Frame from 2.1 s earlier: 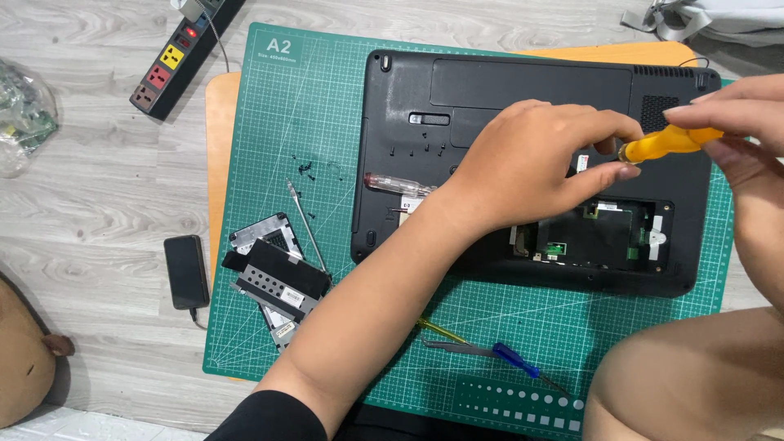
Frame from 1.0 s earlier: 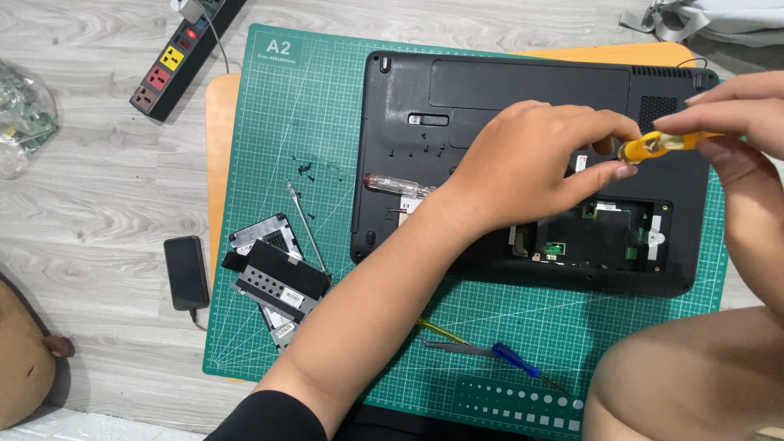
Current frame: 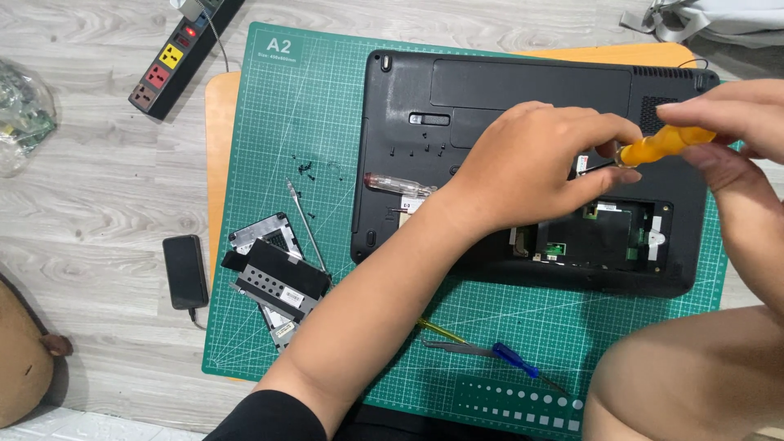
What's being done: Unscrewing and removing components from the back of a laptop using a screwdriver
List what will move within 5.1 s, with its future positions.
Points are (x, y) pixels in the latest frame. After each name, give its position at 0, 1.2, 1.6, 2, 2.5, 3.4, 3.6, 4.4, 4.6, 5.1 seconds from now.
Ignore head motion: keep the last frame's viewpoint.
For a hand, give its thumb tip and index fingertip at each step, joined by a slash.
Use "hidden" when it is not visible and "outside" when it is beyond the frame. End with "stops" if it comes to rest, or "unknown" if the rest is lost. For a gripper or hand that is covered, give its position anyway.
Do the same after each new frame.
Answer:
right hand: (696, 135)/(667, 110) (681, 141)/(679, 117) (705, 134)/(675, 119) (688, 128)/(708, 104) (702, 134)/(692, 116) (697, 143)/(688, 109) (679, 144)/(700, 97) (679, 138)/(696, 108) (689, 141)/(692, 115) (672, 138)/(698, 105)

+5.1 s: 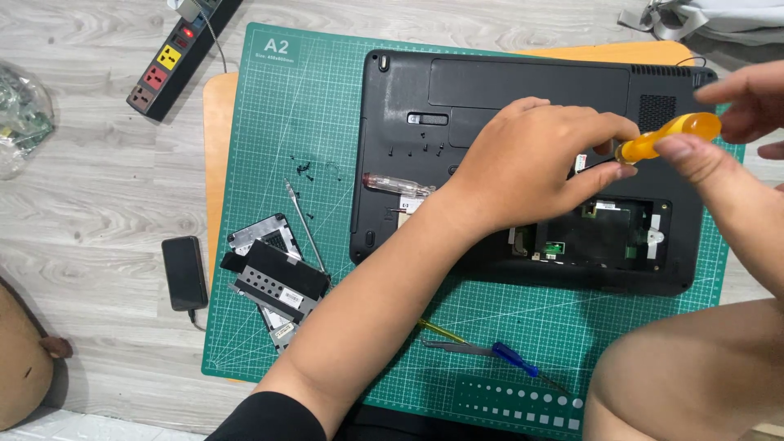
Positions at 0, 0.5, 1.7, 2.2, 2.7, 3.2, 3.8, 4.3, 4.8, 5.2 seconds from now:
yellow-handled screwdriver: (652, 143) (657, 143) (631, 144) (631, 146) (636, 144) (658, 150) (649, 147) (652, 146) (652, 138) (680, 100)
left hand: (627, 171)/(631, 142) (624, 172)/(631, 143) (627, 171)/(627, 144) (630, 174)/(629, 147) (619, 171)/(619, 152) (612, 167)/(620, 154) (606, 167)/(618, 151) (608, 164)/(620, 152) (603, 163)/(615, 148) (554, 206)/(567, 121)
right hand: (669, 136)/(695, 104) (693, 134)/(682, 109) (703, 131)/(684, 116) (647, 140)/(669, 120) (642, 155)/(654, 110) (681, 147)/(661, 113) (680, 142)/(669, 117) (685, 135)/(678, 112) (652, 142)/(668, 97) (695, 88)/(712, 52)

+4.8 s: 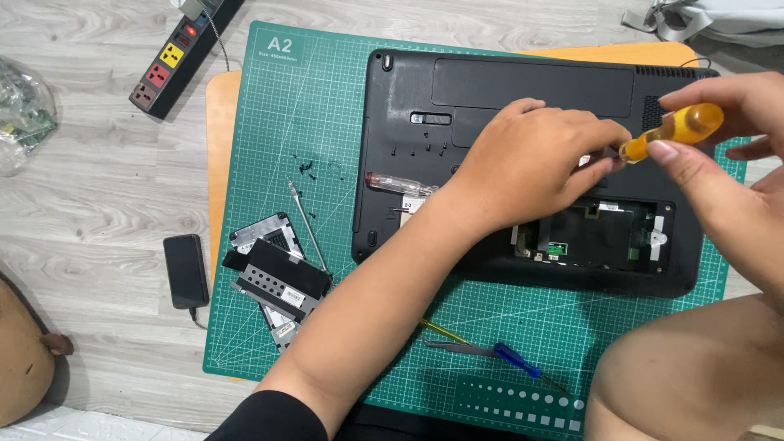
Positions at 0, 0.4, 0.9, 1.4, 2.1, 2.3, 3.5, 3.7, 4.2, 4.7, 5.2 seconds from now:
yellow-handled screwdriver: (657, 138) (686, 101) (676, 92) (672, 90) (672, 90) (672, 91) (677, 92) (671, 97) (658, 102) (650, 127) (640, 115)
left hand: (608, 164)/(619, 149) (557, 206)/(571, 121) (552, 198)/(571, 121) (556, 193)/(570, 122) (560, 191)/(572, 122) (560, 191)/(571, 123) (560, 190)/(570, 122) (565, 186)/(574, 121) (620, 142)/(655, 78) (625, 141)/(613, 127) (594, 129)/(608, 135)
right hand: (656, 142)/(673, 98) (701, 89)/(718, 52) (697, 73)/(705, 39) (693, 66)/(704, 38) (692, 66)/(705, 35) (693, 67)/(704, 37) (710, 79)/(699, 42) (706, 64)/(696, 32) (718, 76)/(685, 62) (617, 123)/(600, 104) (654, 102)/(603, 105)

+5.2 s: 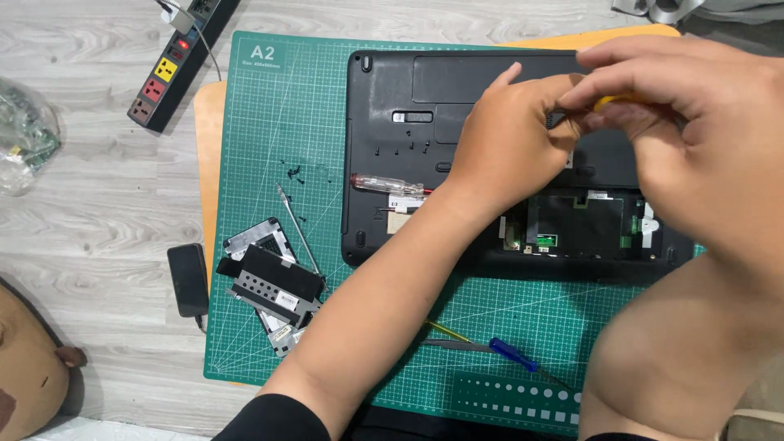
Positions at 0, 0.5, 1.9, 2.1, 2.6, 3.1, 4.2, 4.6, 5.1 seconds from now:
yellow-handled screwdriver: (615, 103) (611, 98) (660, 64) (664, 66) (649, 65) (646, 71) (643, 68) (640, 73) (637, 77)
left hand: (574, 119)/(588, 124) (615, 113)/(593, 105) (593, 114)/(618, 91) (609, 106)/(622, 82) (611, 106)/(640, 65) (615, 101)/(637, 67) (613, 101)/(626, 71) (615, 108)/(634, 67) (608, 100)/(631, 73)
right hand: (624, 89)/(575, 95) (640, 77)/(582, 85) (620, 69)/(624, 30) (618, 63)/(655, 29) (638, 56)/(642, 34) (670, 45)/(674, 26) (684, 35)/(691, 52) (684, 54)/(660, 35) (661, 54)/(655, 47)

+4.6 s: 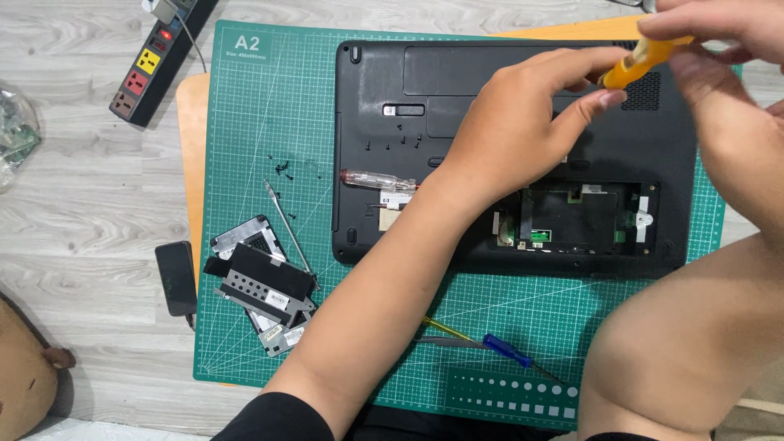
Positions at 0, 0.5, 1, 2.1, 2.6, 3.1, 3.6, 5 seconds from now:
yellow-handled screwdriver: (636, 62) (633, 67) (629, 77) (637, 74) (629, 73) (627, 75) (635, 70) (637, 71)
left hand: (610, 99)/(630, 56) (603, 91)/(627, 62) (621, 98)/(605, 88) (622, 102)/(630, 81) (622, 112)/(594, 97) (608, 100)/(624, 72) (619, 106)/(620, 71) (614, 104)/(620, 78)
right hand: (681, 42)/(657, 23) (658, 43)/(652, 35) (651, 58)/(628, 40) (648, 65)/(643, 30) (638, 65)/(654, 25) (636, 72)/(644, 20) (660, 62)/(669, 19) (670, 51)/(683, 17)

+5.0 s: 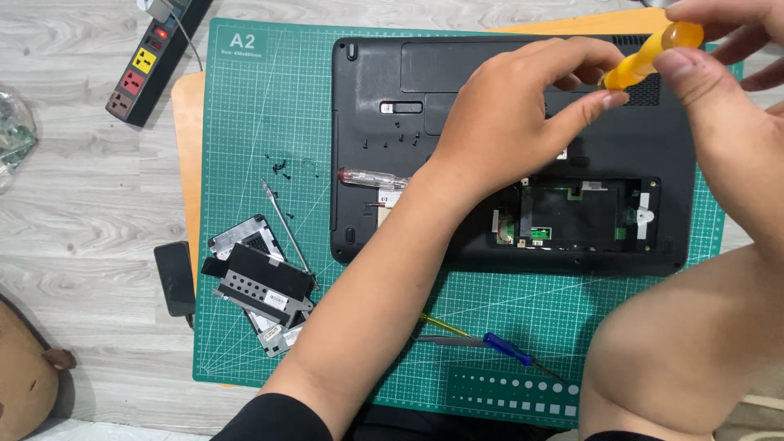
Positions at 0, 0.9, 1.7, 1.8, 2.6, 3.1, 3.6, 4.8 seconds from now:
yellow-handled screwdriver: (636, 66) (637, 66) (636, 68) (633, 67) (636, 64) (633, 70) (627, 69) (620, 76)
right hand: (670, 45)/(683, 10) (675, 41)/(693, 20) (673, 48)/(683, 11) (668, 43)/(701, 10) (684, 42)/(675, 8) (672, 53)/(665, 17) (674, 48)/(670, 12) (646, 63)/(660, 12)

